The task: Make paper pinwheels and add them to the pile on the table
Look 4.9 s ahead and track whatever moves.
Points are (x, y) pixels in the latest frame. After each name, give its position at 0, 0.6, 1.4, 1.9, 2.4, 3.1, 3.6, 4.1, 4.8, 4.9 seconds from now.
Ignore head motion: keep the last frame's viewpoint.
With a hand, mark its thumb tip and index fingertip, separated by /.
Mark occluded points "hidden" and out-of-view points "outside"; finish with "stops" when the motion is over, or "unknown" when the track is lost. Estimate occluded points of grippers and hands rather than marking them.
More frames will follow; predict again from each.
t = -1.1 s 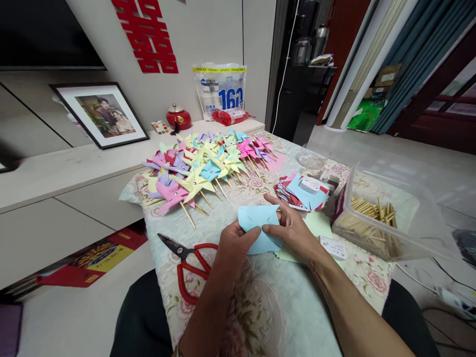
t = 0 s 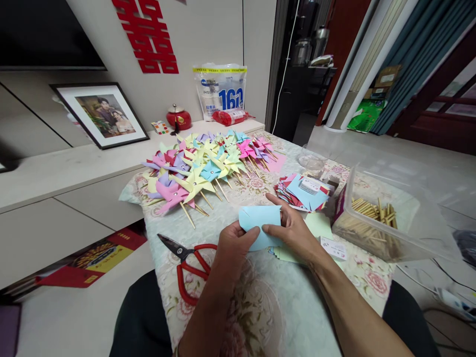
light blue pinwheel paper: (260, 226) (247, 221) (248, 220) (251, 222) (252, 222) (252, 222) (256, 228) (255, 233) (261, 236) (261, 236)
left hand: (265, 227)/(263, 221) (251, 219)/(251, 216) (254, 223)/(252, 220) (258, 225)/(254, 225) (260, 226)/(257, 225) (261, 227)/(258, 227) (261, 232)/(260, 230) (254, 240)/(255, 240) (257, 241)/(255, 242) (261, 241)/(257, 239)
right hand: (263, 227)/(265, 195) (263, 223)/(264, 193) (259, 234)/(262, 239) (262, 230)/(265, 237) (264, 230)/(265, 237) (263, 229)/(266, 237) (277, 209)/(276, 196) (262, 237)/(256, 201) (264, 242)/(255, 203) (263, 241)/(256, 202)

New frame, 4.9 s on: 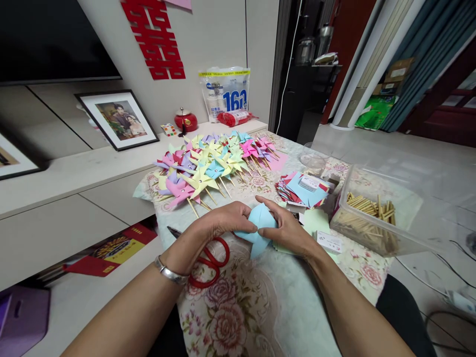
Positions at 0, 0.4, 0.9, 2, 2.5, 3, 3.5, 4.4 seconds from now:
light blue pinwheel paper: (260, 228) (264, 214) (263, 216) (246, 216) (248, 217) (249, 218) stops
left hand: (259, 232)/(255, 231) (259, 209)/(262, 214) (265, 216)/(262, 212) (248, 215)/(248, 214) (251, 217)/(251, 219) (254, 220)/(253, 222) stops
right hand: (261, 233)/(256, 197) (267, 217)/(270, 185) (263, 217)/(267, 188) (260, 223)/(248, 225) (258, 225)/(256, 229) (258, 223)/(258, 227) (260, 224)/(260, 229) (262, 224)/(261, 230)

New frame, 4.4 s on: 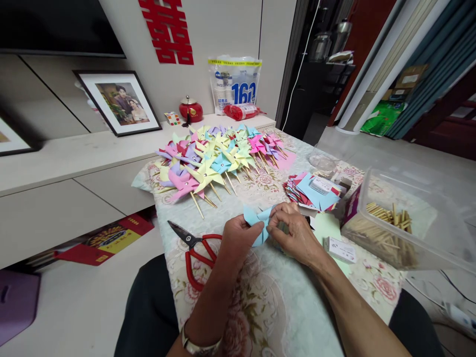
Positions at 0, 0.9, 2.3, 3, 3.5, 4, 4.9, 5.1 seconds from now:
light blue pinwheel paper: (260, 222) (260, 222) (262, 224) (264, 235) (264, 237) (269, 230) (266, 219) (260, 219)
left hand: (267, 223)/(266, 222) (267, 224)/(266, 224) (270, 226)/(267, 227) (263, 241)/(261, 244) (262, 240)/(259, 242) (273, 231)/(264, 235) (271, 220)/(268, 218) (264, 218)/(264, 215)
right hand: (272, 226)/(271, 232) (270, 226)/(272, 232) (272, 227)/(274, 234) (277, 228)/(271, 194) (270, 238)/(262, 200) (271, 231)/(271, 192) (276, 217)/(275, 193) (273, 220)/(274, 194)

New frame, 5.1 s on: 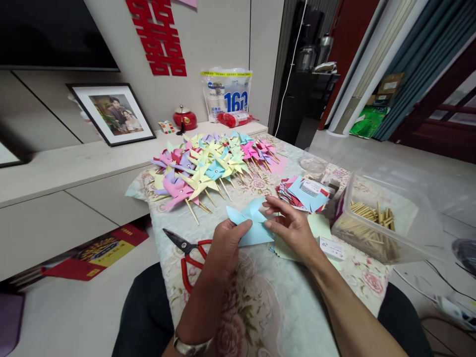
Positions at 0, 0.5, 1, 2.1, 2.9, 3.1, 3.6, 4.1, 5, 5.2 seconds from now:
right hand: (265, 222)/(265, 197) (263, 230)/(252, 228) (258, 231)/(255, 234) (264, 233)/(246, 235) (258, 235)/(251, 234) (258, 234)/(256, 238) (257, 236)/(255, 241) (260, 228)/(260, 233) stops

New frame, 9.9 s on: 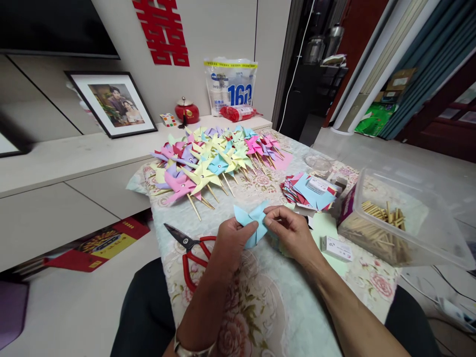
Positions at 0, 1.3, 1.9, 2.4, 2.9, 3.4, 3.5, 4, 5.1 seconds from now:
light blue pinwheel paper: (254, 222) (254, 221) (251, 215) (249, 212) (253, 216) (257, 216) (257, 216) (262, 220) (271, 227)
small metal pin: hidden hidden hidden hidden hidden hidden (302, 211) (296, 209) (276, 222)
left hand: (261, 223)/(258, 227) (261, 221)/(257, 225) (257, 216)/(254, 216) (253, 214)/(251, 214) (257, 215)/(255, 217) (261, 216)/(257, 220) (262, 216)/(258, 219) (266, 221)/(262, 222) (279, 230)/(274, 234)
right hand: (266, 220)/(266, 224) (265, 222)/(267, 227) (310, 218)/(305, 223) (308, 219)/(302, 221) (306, 219)/(299, 220) (305, 212)/(303, 217) (306, 210)/(304, 216) (301, 209)/(298, 210) (279, 220)/(282, 228)

